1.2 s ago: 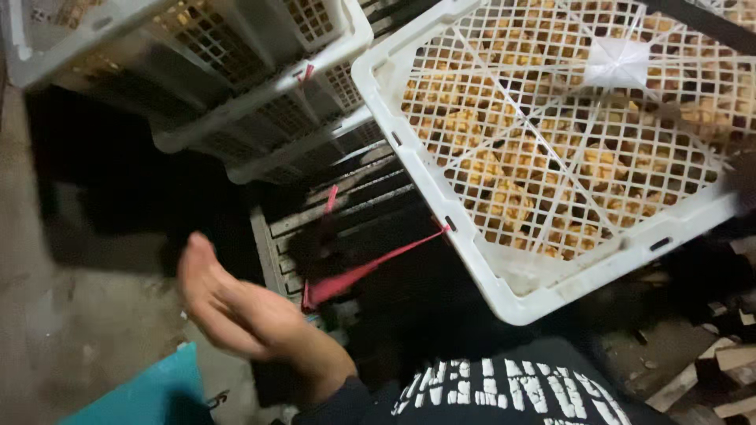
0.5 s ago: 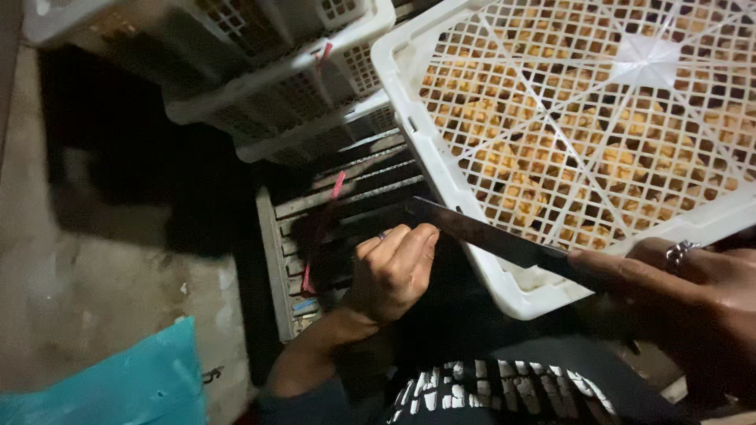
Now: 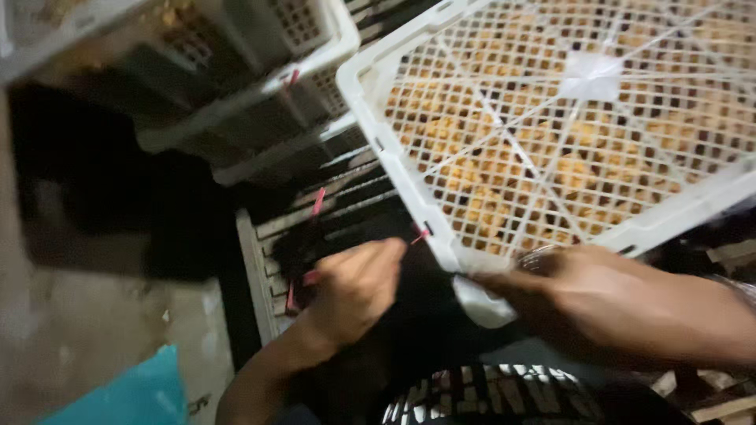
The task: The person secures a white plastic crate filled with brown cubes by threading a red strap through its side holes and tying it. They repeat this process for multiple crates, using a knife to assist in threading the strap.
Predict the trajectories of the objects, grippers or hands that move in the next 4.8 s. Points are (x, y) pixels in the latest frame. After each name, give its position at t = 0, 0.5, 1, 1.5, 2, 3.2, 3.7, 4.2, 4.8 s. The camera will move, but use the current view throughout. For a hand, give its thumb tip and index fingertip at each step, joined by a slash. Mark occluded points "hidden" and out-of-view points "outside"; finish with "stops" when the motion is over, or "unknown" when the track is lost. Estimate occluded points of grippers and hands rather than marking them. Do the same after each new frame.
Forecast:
white lidded crate of brown cubes: (561, 112) (561, 112) (514, 140) (518, 121) (525, 129) stops
black-handled knife: (529, 169) (571, 71) (603, 36) stops
red plastic strap: (310, 277) (366, 243) (597, 35) outside outside outside outside outside outside
left hand: (394, 256)/(392, 251) (360, 252)/(355, 242) (588, 55)/(579, 69) outside outside outside outside outside outside
right hand: (554, 323)/(483, 275) (640, 96)/(619, 79) outside outside outside outside outside outside outside

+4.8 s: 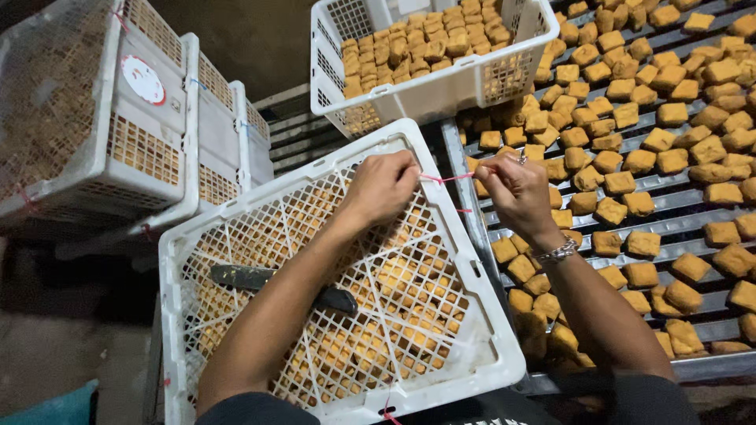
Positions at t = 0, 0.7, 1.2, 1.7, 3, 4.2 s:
red plastic strap: (446, 178) (458, 167) (439, 173) (427, 168) (444, 195) (439, 182)
left hand: (424, 166)/(422, 175) (455, 177)/(447, 176) (409, 200)/(410, 191) (425, 196)/(424, 189) (440, 194)/(437, 191) (427, 182)/(428, 171)
right hand: (475, 170)/(476, 180) (473, 171)/(467, 169) (445, 189)/(441, 196) (439, 177)/(431, 181) (446, 188)/(449, 180) (440, 185)/(449, 186)

